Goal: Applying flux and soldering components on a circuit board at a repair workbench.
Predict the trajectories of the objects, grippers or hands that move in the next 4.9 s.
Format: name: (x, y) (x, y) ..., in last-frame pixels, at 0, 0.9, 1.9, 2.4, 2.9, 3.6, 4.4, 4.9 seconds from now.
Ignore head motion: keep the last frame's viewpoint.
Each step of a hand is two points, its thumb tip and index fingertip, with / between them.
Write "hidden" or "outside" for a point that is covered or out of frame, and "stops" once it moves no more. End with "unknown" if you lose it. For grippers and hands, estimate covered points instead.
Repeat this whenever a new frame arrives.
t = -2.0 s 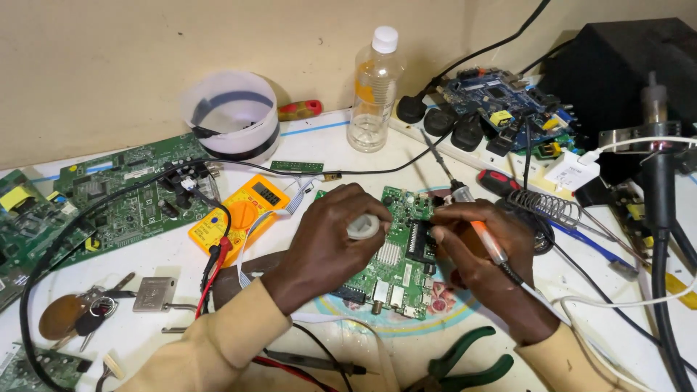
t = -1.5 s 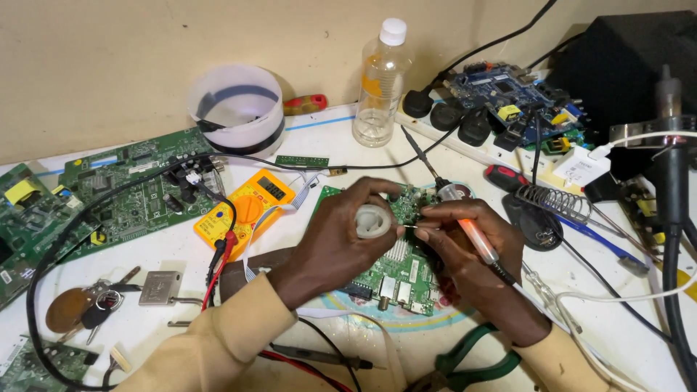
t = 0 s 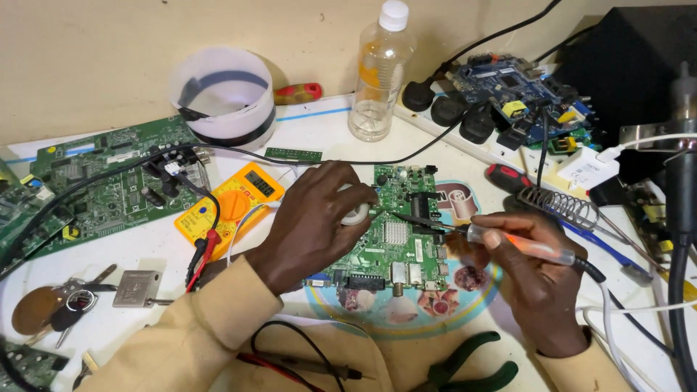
soldering iron with clear orange handle: (495, 238) (491, 237) (489, 235) (488, 236) (487, 235) (491, 239) (479, 249) (471, 251)
white spool of solder wire: (355, 210) (353, 212) (355, 214) (329, 192) (295, 241) (353, 217) stops
left hand: (373, 217)/(375, 203) (369, 221)/(375, 207) (365, 222)/(375, 207) (339, 195)/(346, 186) (325, 242)/(325, 240) (367, 224)/(373, 210) stops
right hand: (491, 237)/(478, 225) (494, 231)/(483, 225) (492, 227)/(484, 231) (489, 228)/(476, 230) (487, 228)/(474, 229) (492, 233)/(481, 225) (469, 240)/(458, 231) (454, 244)/(439, 236)

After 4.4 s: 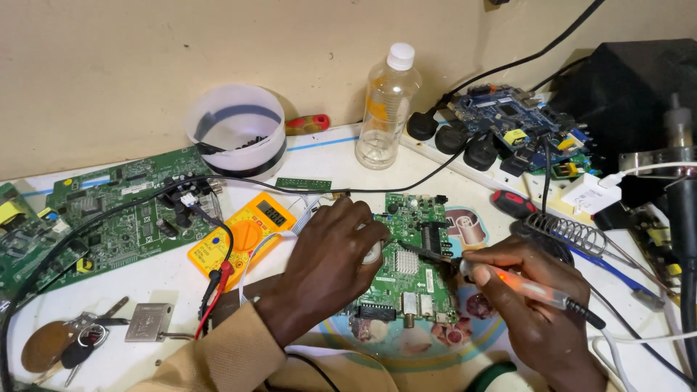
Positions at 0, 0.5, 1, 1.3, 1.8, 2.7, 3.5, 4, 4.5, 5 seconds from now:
soldering iron with clear orange handle: (492, 277) (487, 281) (488, 278) (502, 272) (537, 261) (584, 266) (649, 230) (524, 259) (508, 263) (502, 261)
white spool of solder wire: (371, 250) (370, 253) (367, 254) (363, 254) (358, 253) (324, 212) stops
metal tweezers: hidden hidden hidden hidden (541, 305) (541, 305) (529, 314) (364, 209) (373, 205) (370, 204)
left hand: (377, 258)/(384, 239) (378, 254)/(384, 235) (378, 253)/(382, 235) (377, 245)/(377, 237) (383, 255)/(371, 242) (414, 253)/(406, 247) (470, 314)/(493, 311) (383, 218)/(378, 205) (393, 214)/(382, 206) (391, 215)/(382, 208)
right hand: (482, 268)/(470, 259) (470, 274)/(453, 265) (476, 270)/(462, 262) (491, 262)/(480, 251) (540, 251)/(528, 238) (587, 252)/(578, 250) outside/(691, 236) (517, 257)/(514, 241) (503, 257)/(497, 248) (500, 256)/(492, 247)

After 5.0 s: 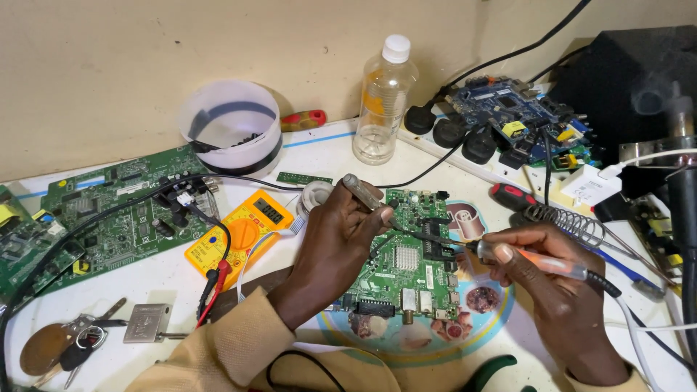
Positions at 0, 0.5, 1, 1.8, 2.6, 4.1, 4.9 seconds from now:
soldering iron with clear orange handle: (501, 254) (510, 249) (500, 253) (511, 251) (506, 252) (551, 241) (594, 231)
metal tweezers: (368, 199) (365, 197) (368, 198) (368, 197) (372, 199) (406, 231) (490, 305)
left hand: (389, 210)/(380, 203) (385, 207)/(376, 199) (389, 209)/(381, 199) (390, 209)/(382, 198) (392, 213)/(386, 204) (383, 230)/(414, 227) (461, 297)/(463, 297)
right hand: (500, 249)/(491, 241) (516, 243)/(504, 236) (505, 245)/(492, 240) (519, 244)/(505, 238) (511, 244)/(501, 245) (560, 226)/(559, 242) (606, 216)/(603, 229)

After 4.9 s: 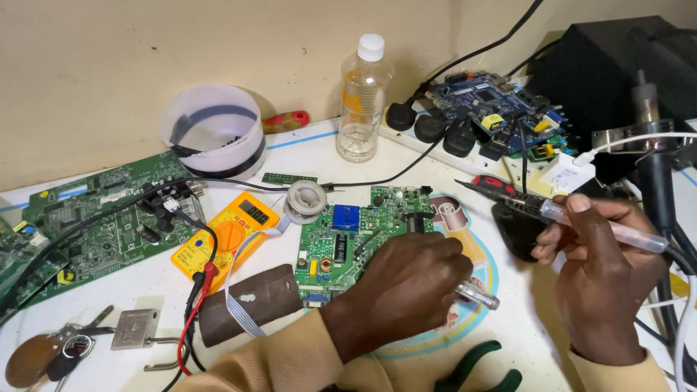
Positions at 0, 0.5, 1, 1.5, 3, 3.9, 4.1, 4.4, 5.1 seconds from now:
soldering iron with clear orange handle: (566, 216) (522, 235) (481, 258) (509, 245) (446, 257) (454, 238) (463, 240) stops
white spool of solder wire: (306, 201) (306, 201) (306, 201) (306, 201) (360, 246) (321, 234) (304, 203) (295, 190) (316, 202)
metal tweezers: (470, 292) (335, 176) (348, 192) (390, 349) hidden hidden hidden hidden hidden
left hand: (444, 286)/(445, 286) (351, 165)/(371, 158) (366, 191)/(357, 169) (373, 361)/(385, 347) (388, 261)/(382, 225) (335, 250)/(338, 226) (333, 215)/(332, 195) (329, 198)/(321, 174) (353, 210)/(340, 168)
right hand: (576, 200)/(575, 213) (520, 227)/(513, 224) (478, 247)/(475, 239) (504, 233)/(499, 232) (416, 277)/(425, 241) (430, 264)/(431, 219) (434, 261)/(438, 215) (434, 267)/(434, 218) (427, 274)/(441, 220)

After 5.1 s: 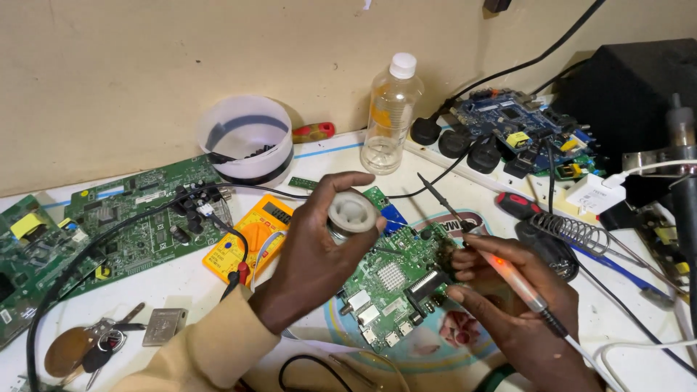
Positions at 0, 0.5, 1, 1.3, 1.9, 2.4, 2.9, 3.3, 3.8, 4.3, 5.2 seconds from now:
soldering iron with clear orange handle: (488, 258) (498, 272) (549, 251) (533, 287) (524, 289) (521, 298) (473, 269) (470, 244) (449, 237) (470, 247) (484, 251)
white spool of solder wire: (352, 215) (401, 275) (383, 260) (388, 255) (393, 252) (385, 247) (386, 246) (393, 260) (391, 258) (373, 242) (365, 240)
green circuit board with blue transformer and silver heatsink: (383, 267) (397, 269) (397, 269) (397, 269) (397, 269) (397, 269) (396, 267) (406, 290) (403, 288) (397, 284) (406, 277)
left hand: (385, 224)/(373, 182) (436, 290)/(425, 238) (391, 274)/(400, 225) (404, 263)/(407, 220) (393, 266)/(413, 216) (397, 259)/(405, 213) (399, 259)/(403, 211) (390, 279)/(407, 221) (390, 277)/(404, 219) (385, 257)/(388, 205) (384, 250)/(375, 210)
right hand: (455, 290)/(469, 236) (474, 288)/(484, 262) (556, 250)/(542, 239) (539, 280)/(536, 276) (514, 272)/(521, 283) (509, 282)/(516, 287) (445, 294)/(438, 256) (445, 258)/(442, 234) (433, 250)/(419, 231) (449, 307)/(446, 246) (445, 274)/(452, 243)

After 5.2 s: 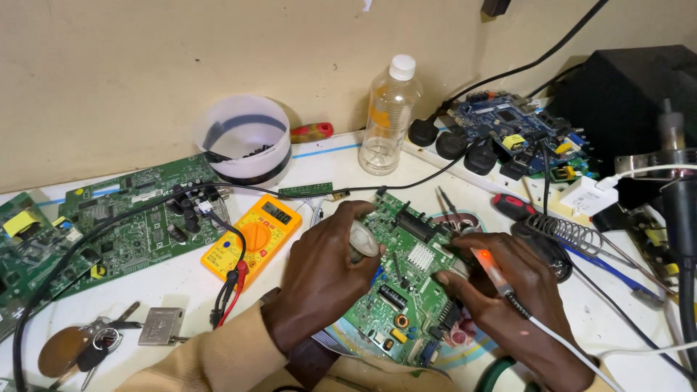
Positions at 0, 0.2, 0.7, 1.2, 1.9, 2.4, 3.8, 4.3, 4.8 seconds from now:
soldering iron with clear orange handle: (480, 253) (469, 261) (472, 285) (491, 243) (485, 277) (507, 274) (485, 281) stops
white spool of solder wire: (363, 241) (367, 245) hidden hidden (385, 267) (353, 236) (374, 255) stops
green circuit board with blue transformer and silver heatsink: (403, 278) (399, 281) (398, 273) (416, 262) (426, 261) stops
left hand: (381, 251)/(373, 211) (390, 255)/(386, 214) outside/(480, 380) (446, 367)/(476, 307) (427, 278)/(411, 223) (372, 244)/(358, 192) (380, 269)/(384, 208) (376, 263)/(375, 205) (379, 272)/(382, 210)
right hand: (441, 275)/(449, 244) (453, 287)/(442, 260) (497, 316)/(446, 291) (468, 263)/(467, 240) (452, 279)/(469, 265) (501, 263)/(501, 253) (479, 271)/(477, 265) stops

